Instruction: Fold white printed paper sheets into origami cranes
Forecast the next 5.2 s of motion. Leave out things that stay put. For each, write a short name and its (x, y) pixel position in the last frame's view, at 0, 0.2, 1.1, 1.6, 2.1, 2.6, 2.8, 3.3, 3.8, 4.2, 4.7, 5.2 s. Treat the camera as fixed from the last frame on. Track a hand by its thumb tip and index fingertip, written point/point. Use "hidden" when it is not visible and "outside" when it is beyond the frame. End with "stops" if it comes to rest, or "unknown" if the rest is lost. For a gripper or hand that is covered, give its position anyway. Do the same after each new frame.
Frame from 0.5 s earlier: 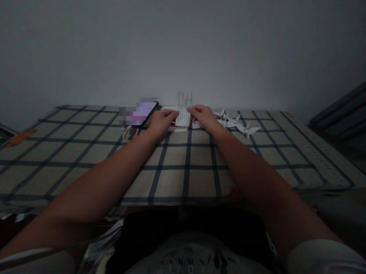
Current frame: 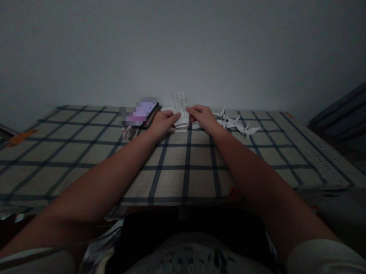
white printed paper sheet: (181, 111) (182, 111) (173, 106) (176, 110) (179, 111) (183, 113) (184, 115) (185, 117) (184, 119) (182, 119) stops
left hand: (181, 115)/(176, 122) (182, 113)/(178, 120) (179, 113)/(178, 113) (182, 116)/(181, 111) (179, 112)/(181, 109) (183, 117)/(183, 114) (183, 118)/(183, 116) (184, 116)/(183, 118) (182, 114)/(182, 115) (180, 112)/(178, 113) stops
right hand: (185, 109)/(188, 115) (185, 112)/(188, 117) (184, 116)/(181, 109) (184, 116)/(180, 112) (185, 111)/(185, 113) (186, 110)/(186, 108) (185, 110)/(186, 113) (185, 109)/(188, 115) (184, 111)/(185, 116) (183, 114)/(187, 118) (182, 114)/(186, 119) (184, 113)/(189, 118)

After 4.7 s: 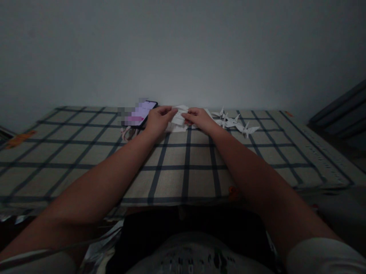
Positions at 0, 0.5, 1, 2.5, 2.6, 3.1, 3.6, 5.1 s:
white printed paper sheet: (179, 117) (180, 117) (182, 118) (184, 118) (184, 118) (186, 116) (185, 116) (182, 116)
left hand: (177, 110)/(176, 111) (179, 111)/(176, 112) (177, 111)/(174, 114) (180, 114)/(179, 117) (180, 114)/(179, 117) (181, 116)/(182, 114) (180, 114)/(184, 115) (177, 114)/(172, 111)
right hand: (181, 114)/(185, 119) (183, 113)/(188, 118) (184, 110)/(189, 117) (184, 110)/(184, 113) (185, 110)/(185, 112) (189, 106)/(187, 106) (188, 107)/(186, 108) (183, 112)/(187, 118)

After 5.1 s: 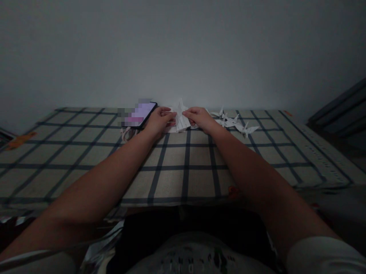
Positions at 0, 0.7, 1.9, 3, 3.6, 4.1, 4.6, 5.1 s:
white printed paper sheet: (181, 116) (178, 112) (181, 104) (177, 107) (173, 105) (178, 107) (178, 110) (178, 111)
left hand: (177, 114)/(172, 111) (174, 111)/(174, 106) (168, 103)/(175, 107) (179, 116)/(177, 108) (177, 112)/(175, 106) (180, 115)/(177, 111) (182, 119)/(177, 113) (183, 123)/(179, 114)
right hand: (183, 112)/(186, 118) (187, 107)/(190, 114) (190, 104)/(191, 112) (187, 107)/(189, 113) (188, 107)/(191, 99) (183, 112)/(185, 115) (183, 115)/(184, 116) (182, 117)/(185, 120)

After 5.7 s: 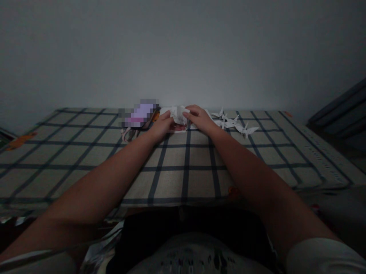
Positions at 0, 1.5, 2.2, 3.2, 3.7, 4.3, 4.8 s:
left hand: (181, 119)/(182, 115) (180, 116)/(179, 112) (182, 119)/(182, 119) (177, 110)/(176, 114) (175, 107)/(174, 115) (174, 108)/(173, 112) (174, 109)/(173, 108)
right hand: (183, 114)/(183, 115) (183, 116)/(185, 114) (183, 115)/(182, 114) (187, 110)/(188, 112) (185, 112)/(188, 115) (185, 110)/(189, 116) (183, 113)/(190, 118)

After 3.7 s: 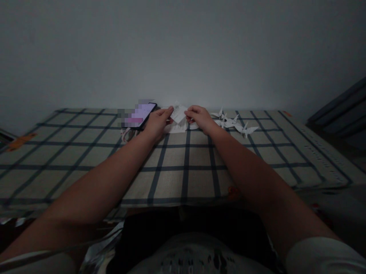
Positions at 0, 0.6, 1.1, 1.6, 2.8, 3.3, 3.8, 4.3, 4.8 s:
white printed paper sheet: (178, 114) (179, 112) (179, 112) (179, 112) (177, 113) (181, 120) stops
left hand: (174, 107)/(174, 115) (173, 108)/(172, 112) (174, 109)/(173, 108) (172, 107)/(171, 113) (170, 106)/(170, 114) (178, 113)/(175, 118) (181, 116)/(180, 116) (180, 116)/(178, 117) (177, 112)/(176, 116)

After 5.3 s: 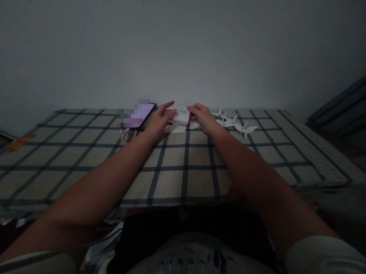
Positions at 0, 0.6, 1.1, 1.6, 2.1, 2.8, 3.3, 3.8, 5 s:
white printed paper sheet: (181, 116) (179, 113) (177, 115) (178, 117) (178, 117) (177, 119) (177, 118) (177, 119) (173, 117)
left hand: (177, 112)/(175, 104) (179, 119)/(176, 102) (174, 115)/(175, 110) (181, 119)/(179, 113) (182, 121)/(181, 118) (178, 119)/(178, 113) (180, 119)/(180, 117) (181, 121)/(182, 118) (175, 117)/(178, 114)
right hand: (187, 107)/(191, 111) (186, 108)/(189, 111) (181, 114)/(180, 110) (181, 117)/(181, 117) (181, 116)/(183, 119) (179, 117)/(180, 118) (181, 116)/(185, 118) (183, 121)/(183, 120) (182, 115)/(177, 112)

